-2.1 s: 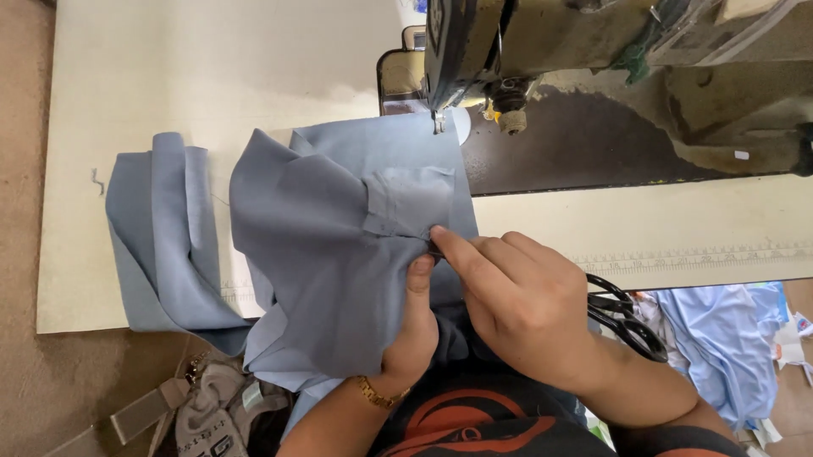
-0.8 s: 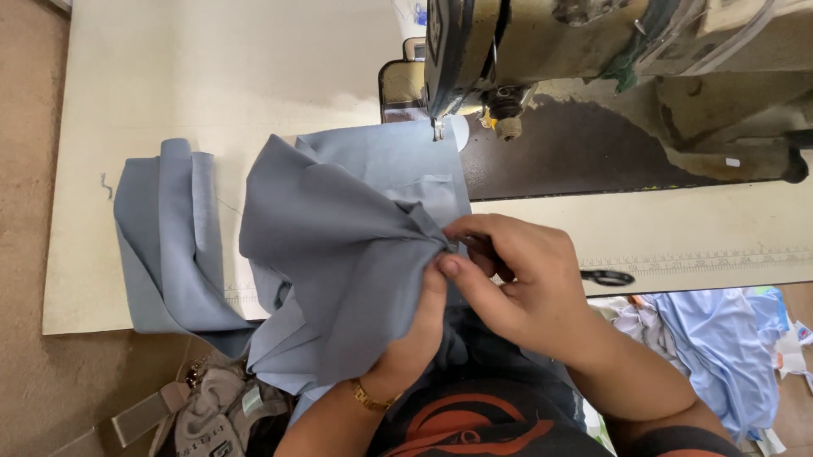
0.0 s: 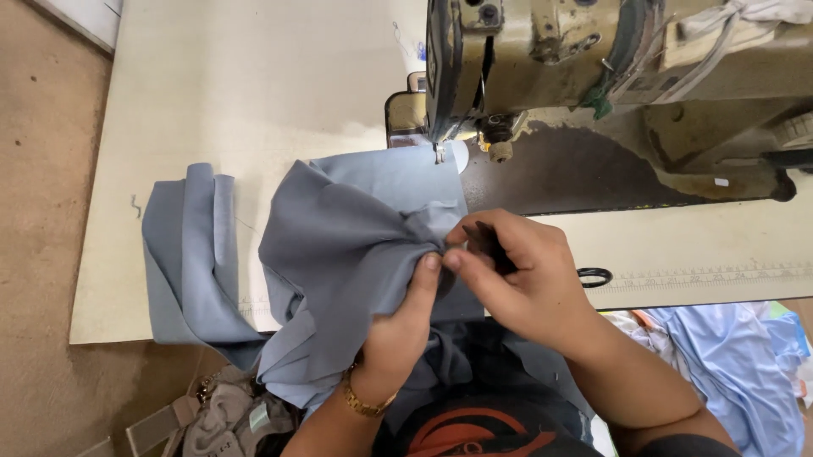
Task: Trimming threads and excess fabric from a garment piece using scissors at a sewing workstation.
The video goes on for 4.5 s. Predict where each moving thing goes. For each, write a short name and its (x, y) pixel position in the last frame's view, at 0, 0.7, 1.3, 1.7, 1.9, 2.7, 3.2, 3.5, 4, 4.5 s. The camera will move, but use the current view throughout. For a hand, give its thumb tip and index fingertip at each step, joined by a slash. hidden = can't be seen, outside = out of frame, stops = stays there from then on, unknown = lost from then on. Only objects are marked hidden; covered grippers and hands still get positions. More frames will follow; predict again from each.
black-handled scissors: (514, 260) (551, 261) (530, 257) (525, 254) (525, 249) (564, 279) (554, 286) (551, 280) (559, 275) (554, 263)
blue-grey garment piece: (362, 260) (371, 265) (375, 256) stops
left hand: (438, 262)/(410, 248) (452, 269)/(405, 252) (461, 256)/(435, 247) (450, 266)/(445, 247) (455, 271)/(448, 251) (434, 259)/(440, 257) (447, 267)/(449, 262) (450, 267)/(451, 261) (454, 267)/(457, 259) (460, 271)/(448, 250)
right hand: (453, 253)/(456, 242) (475, 257)/(472, 253) (481, 245)/(469, 254) (480, 250)/(479, 258) (481, 248)/(480, 255) (484, 277)/(467, 254) (489, 277)/(478, 261) (481, 285)/(480, 287) (493, 268)/(482, 269) (482, 265)/(480, 256)

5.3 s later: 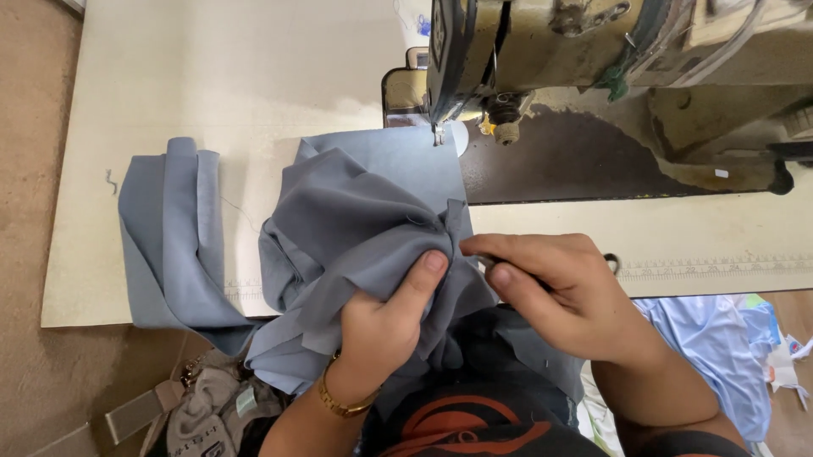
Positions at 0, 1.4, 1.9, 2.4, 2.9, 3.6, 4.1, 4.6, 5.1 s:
black-handled scissors: (549, 269) (596, 281) (591, 289) (575, 285) (546, 272) (539, 272) (537, 266) (538, 261) (548, 272)
left hand: (435, 261)/(437, 255) (448, 270)/(441, 255) (462, 288)/(448, 265) (442, 267)/(441, 253) (460, 278)/(434, 266) (463, 288)/(428, 268) (470, 284)/(441, 264) (447, 270)/(448, 265) (435, 258)/(436, 255)
right hand: (501, 267)/(468, 250) (487, 281)/(470, 263) (494, 289)/(475, 268) (495, 280)/(475, 249) (497, 267)/(488, 265) (498, 273)/(492, 278) (503, 274)/(493, 281) (478, 265)/(461, 247) (469, 289)/(469, 277)

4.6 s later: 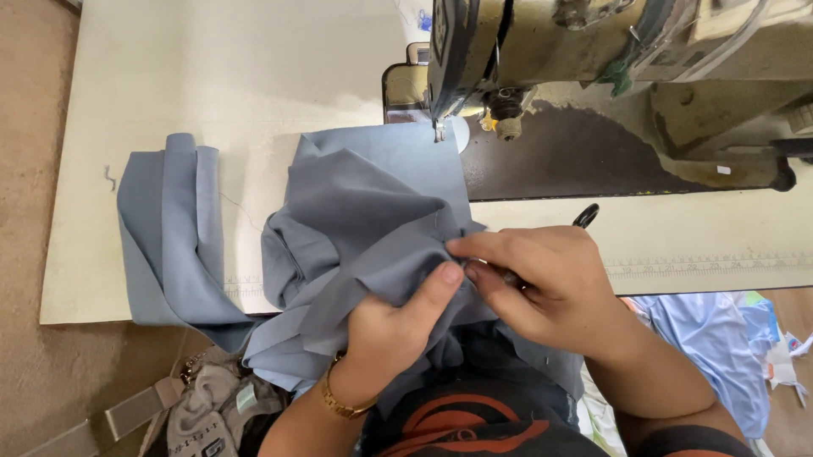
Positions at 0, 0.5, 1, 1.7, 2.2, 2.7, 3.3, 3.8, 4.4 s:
black-handled scissors: (540, 259) (549, 270) (560, 261) (591, 286) (546, 267) (544, 254) (573, 287) (579, 290) (548, 295)
left hand: (447, 268)/(448, 263) (435, 256)/(436, 253) (435, 257)/(434, 244) (450, 264)/(447, 256) (435, 249)/(439, 248) (434, 261)/(431, 237) (444, 268)/(431, 252) (448, 271)/(433, 262) (449, 270)/(433, 244)
right hand: (478, 263)/(461, 245) (470, 288)/(470, 276) (527, 272)/(485, 212) (493, 281)/(472, 256) (488, 266)/(479, 242) (509, 260)/(474, 244) (484, 287)/(464, 263) (484, 286)/(464, 265) (484, 291)/(470, 270)

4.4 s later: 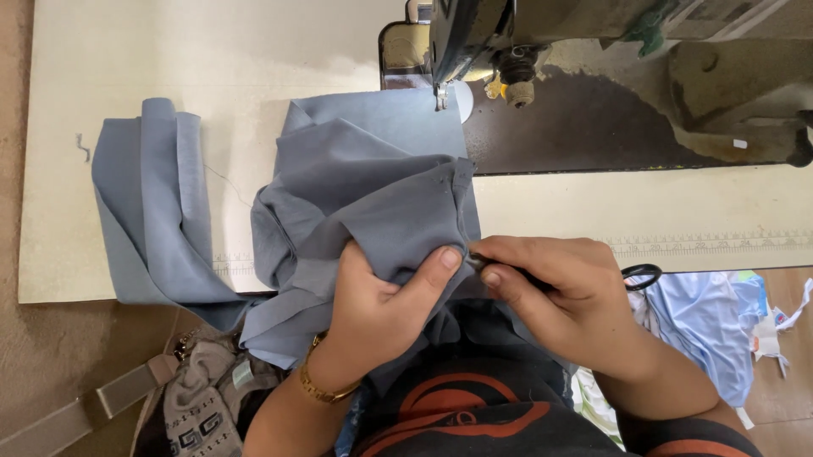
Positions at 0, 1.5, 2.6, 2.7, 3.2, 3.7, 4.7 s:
black-handled scissors: (559, 277) (596, 283) (562, 282) (568, 277) (577, 280) (589, 279) (584, 280)
left hand: (451, 250)/(434, 221) (457, 271)/(423, 231) (458, 262)/(443, 236) (459, 262)/(446, 252) (448, 250)/(444, 235) (457, 261)/(444, 286) (460, 257)/(449, 275)
right hand: (489, 273)/(474, 249) (500, 287)/(483, 262) (494, 280)/(482, 256) (489, 277)/(477, 254) (501, 276)/(477, 243) (498, 278)/(476, 248) (496, 283)/(484, 256)

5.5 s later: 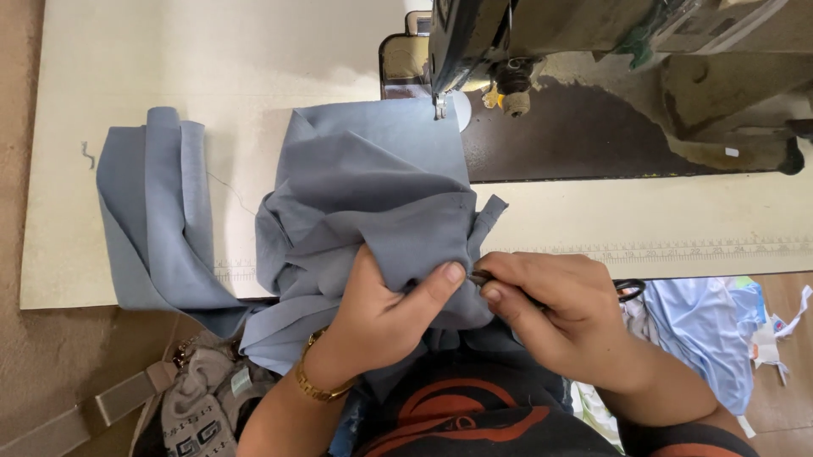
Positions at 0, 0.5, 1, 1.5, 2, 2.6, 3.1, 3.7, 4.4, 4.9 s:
black-handled scissors: (559, 289) (520, 324) (538, 328) (589, 269) (565, 264) (558, 259) (564, 230) (576, 230) (534, 257) (547, 264)
left hand: (460, 265)/(462, 269) (460, 273)/(451, 285) (458, 289)/(461, 280) (461, 261)/(433, 264) (446, 248)/(438, 270) (423, 234)/(421, 261) (438, 254)/(443, 254) (422, 243)/(430, 240) (449, 254)/(441, 260) (432, 248)/(413, 281)
right hand: (489, 288)/(482, 271) (495, 291)/(475, 284) (567, 247)/(550, 252) (494, 268)/(491, 260) (481, 275)/(489, 256) (500, 294)/(490, 301) (471, 255)/(449, 252) (480, 270)/(470, 256) (472, 259)/(472, 264) (498, 252)/(486, 243)

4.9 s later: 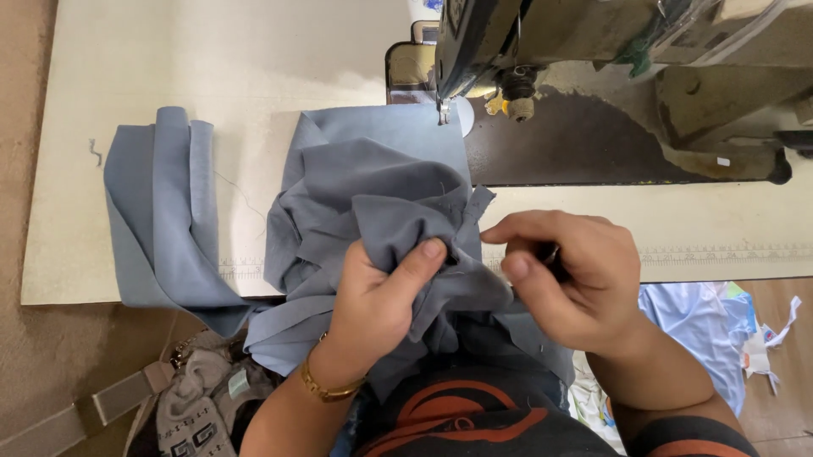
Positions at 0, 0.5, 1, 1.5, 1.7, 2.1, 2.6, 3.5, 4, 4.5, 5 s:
black-handled scissors: (551, 259) (569, 234) (578, 266) (568, 268) (572, 268) (553, 263) (545, 212) (576, 261) (568, 266) (556, 262) (568, 267)
left hand: (440, 244)/(420, 276) (449, 249)/(437, 255) (455, 255)/(443, 252) (453, 256)/(445, 257) (453, 256)/(444, 259) (456, 255)/(448, 261) (435, 272)/(416, 275) (431, 236)/(419, 264) (429, 241)/(409, 280) (428, 245)/(426, 261) (433, 248)/(426, 266)
right hand: (504, 247)/(493, 239) (533, 247)/(484, 200) (487, 259)/(466, 224) (486, 264)/(464, 232) (485, 266)/(464, 230) (500, 252)/(475, 226) (507, 208)/(500, 184) (481, 258)/(454, 231) (477, 259)/(455, 239) (476, 263)/(457, 236) (483, 263)/(462, 241)

